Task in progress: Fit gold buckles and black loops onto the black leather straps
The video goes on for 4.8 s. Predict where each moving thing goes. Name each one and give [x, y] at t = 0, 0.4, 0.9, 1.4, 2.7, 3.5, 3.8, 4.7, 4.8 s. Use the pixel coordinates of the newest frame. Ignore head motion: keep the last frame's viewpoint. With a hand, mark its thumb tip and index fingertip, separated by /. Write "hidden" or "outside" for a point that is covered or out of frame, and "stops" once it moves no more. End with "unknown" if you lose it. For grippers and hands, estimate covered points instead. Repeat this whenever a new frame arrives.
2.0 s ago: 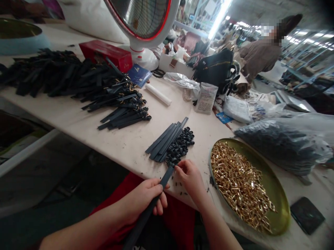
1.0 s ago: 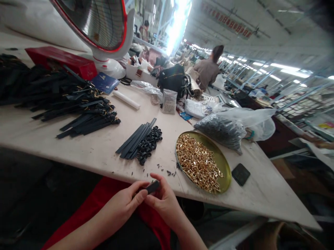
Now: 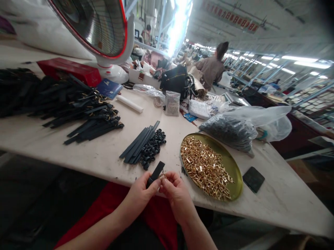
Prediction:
black leather strap: [155, 174] [149, 195] [144, 204] [147, 199] [147, 188] [149, 180] [147, 190] [145, 193] [145, 194]
gold buckle: [162, 176] [158, 188] [152, 194] [143, 200] hidden hidden hidden hidden hidden
small black loop: hidden hidden hidden hidden hidden [155, 182] [150, 187] [150, 189] [150, 190]
left hand: [161, 180]/[160, 182] [147, 197]/[148, 206] [142, 209]/[144, 218] [141, 205]/[144, 210] [147, 189]/[147, 193] [149, 181]/[150, 187] [145, 194]/[146, 201] [147, 195]/[150, 197] [146, 198]/[150, 191]
right hand: [164, 179]/[166, 177] [158, 191]/[158, 183] [153, 196]/[146, 193] [144, 201]/[144, 196] [161, 162]/[159, 165] [157, 176]/[153, 188] [152, 186]/[151, 188] [152, 189]/[147, 189] [152, 190]/[148, 188]

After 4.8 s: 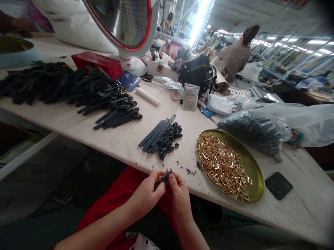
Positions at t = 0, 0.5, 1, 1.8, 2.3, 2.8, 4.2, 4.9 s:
black leather strap: [164, 179] [160, 183] [161, 197] [161, 201] [160, 211] [157, 219] [122, 132] [122, 132]
black leather strap: hidden hidden hidden hidden hidden hidden [157, 124] [164, 175]
gold buckle: hidden [161, 180] [169, 193] [173, 195] [176, 207] [172, 218] [138, 120] [138, 120]
small black loop: hidden hidden hidden [164, 203] [161, 212] hidden [133, 123] [133, 123]
small black loop: [168, 176] [165, 182] hidden hidden hidden hidden hidden hidden
small black loop: hidden hidden hidden hidden hidden hidden [177, 144] [181, 162]
left hand: [165, 182]/[168, 177] [164, 182]/[161, 177] [167, 200]/[162, 199] [166, 208]/[165, 209] [161, 216]/[163, 212] [159, 225]/[157, 235] [156, 133]/[154, 129] [161, 184]/[164, 185]
right hand: [170, 176]/[166, 175] [170, 179]/[163, 177] [168, 194]/[172, 198] [167, 196]/[167, 197] [164, 209]/[164, 211] [161, 219]/[156, 207] [180, 150]/[178, 146] [184, 160]/[180, 159]

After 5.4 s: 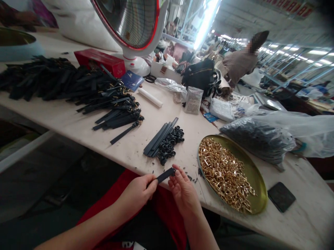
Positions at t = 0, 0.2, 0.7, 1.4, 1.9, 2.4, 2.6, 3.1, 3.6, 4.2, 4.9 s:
black leather strap: [162, 177] [162, 181] [166, 194] [167, 181] [172, 175] [170, 186] [165, 187] [162, 200] [167, 192] [169, 196] [163, 172]
gold buckle: hidden hidden hidden hidden [207, 159] [179, 197] [173, 195] [169, 195] [161, 194] [162, 196] hidden
small black loop: [174, 172] [173, 176] [167, 194] hidden hidden [165, 194] [160, 197] hidden hidden hidden hidden
left hand: [158, 181]/[157, 191] [156, 185]/[156, 193] [164, 197]/[160, 209] [167, 186]/[169, 185] [173, 177]/[169, 186] [183, 197]/[176, 198] [176, 199]/[173, 198] [161, 204]/[160, 213] [164, 196]/[160, 201] [168, 200]/[158, 204] [163, 174]/[161, 180]
right hand: [176, 171]/[175, 168] [173, 178]/[174, 174] [171, 196]/[170, 191] [183, 183]/[186, 173] [207, 158]/[206, 162] [175, 207]/[177, 203] [177, 199]/[175, 203] [170, 200]/[173, 194] [170, 191]/[167, 194] [165, 197]/[167, 198] [175, 155]/[172, 153]

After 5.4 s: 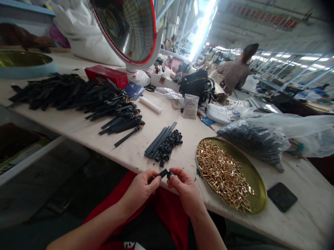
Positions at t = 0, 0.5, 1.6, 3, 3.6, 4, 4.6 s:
black leather strap: [160, 176] [160, 189] [159, 201] [158, 240] outside [154, 237] [154, 232]
gold buckle: hidden hidden hidden [175, 234] [171, 249] [167, 241] [164, 233]
small black loop: [170, 175] [165, 188] [162, 202] hidden hidden hidden hidden
left hand: [161, 177]/[160, 182] [158, 191]/[157, 198] [160, 202]/[157, 201] [158, 241]/[162, 228] outside/[157, 247] [153, 243]/outside [152, 233]/[154, 243]
right hand: [172, 176]/[171, 171] [166, 190]/[164, 183] [162, 204]/[159, 203] [164, 233]/[161, 236] [160, 246]/[156, 249] [159, 238]/[154, 228] [158, 231]/[154, 221]

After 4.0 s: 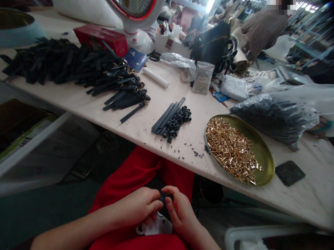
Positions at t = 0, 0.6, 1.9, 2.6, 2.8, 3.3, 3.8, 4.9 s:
black leather strap: [162, 199] [162, 194] [136, 118] stops
black leather strap: hidden hidden hidden [166, 122] [150, 166] [167, 150] [172, 154] [176, 164]
gold buckle: [175, 203] [172, 197] hidden [146, 103] stops
small black loop: hidden hidden hidden hidden [174, 135] [180, 143] [181, 148] [172, 167]
left hand: [163, 203]/[160, 215] [162, 196]/[163, 203] [161, 112]/[159, 111] [162, 131]/[161, 136] [161, 153]/[162, 156] [166, 153]/[167, 160] [167, 157]/[167, 166] [173, 168]/[176, 165]
right hand: [167, 200]/[163, 193] [167, 195]/[163, 187] [179, 143]/[176, 141] [182, 137]/[179, 135] [176, 137]/[174, 138] [184, 140]/[183, 141] [182, 149]/[181, 147] unknown

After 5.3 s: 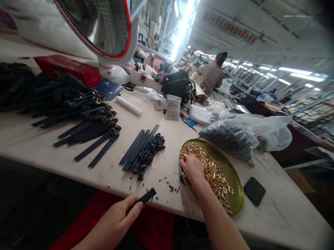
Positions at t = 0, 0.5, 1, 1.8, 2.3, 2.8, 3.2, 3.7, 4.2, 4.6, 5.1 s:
black leather strap: [145, 199] [149, 186] [133, 209] [137, 232] [136, 237] [139, 227] [140, 192] [144, 188] [136, 229] [139, 225] [135, 228]
gold buckle: [183, 158] [159, 189] [139, 219] [132, 232] [130, 236] [132, 228] [135, 193] [133, 202] [130, 212] [128, 223] hidden
small black loop: [139, 212] [143, 194] [126, 218] hidden hidden hidden hidden hidden hidden hidden hidden
small black loop: hidden hidden hidden hidden hidden hidden [162, 146] [155, 183] [141, 224] [139, 225] [139, 227]
left hand: [144, 203]/[146, 209] [154, 195]/[153, 197] [141, 221]/[140, 221] [131, 246]/[132, 247] [136, 242]/outside [137, 236]/[133, 228] [142, 195]/[139, 203] [144, 191]/[143, 201] [140, 233]/[137, 247] [137, 228]/[137, 218] [136, 228]/[131, 227]
right hand: [183, 158]/[184, 162] [161, 186]/[162, 190] [139, 232]/[138, 234] [133, 237]/[133, 232] [142, 240]/[139, 242] [138, 230]/[137, 237] [164, 149]/[162, 145] [154, 180]/[157, 184] [144, 222]/[147, 217] [150, 216]/[143, 221] [139, 226]/[139, 231]

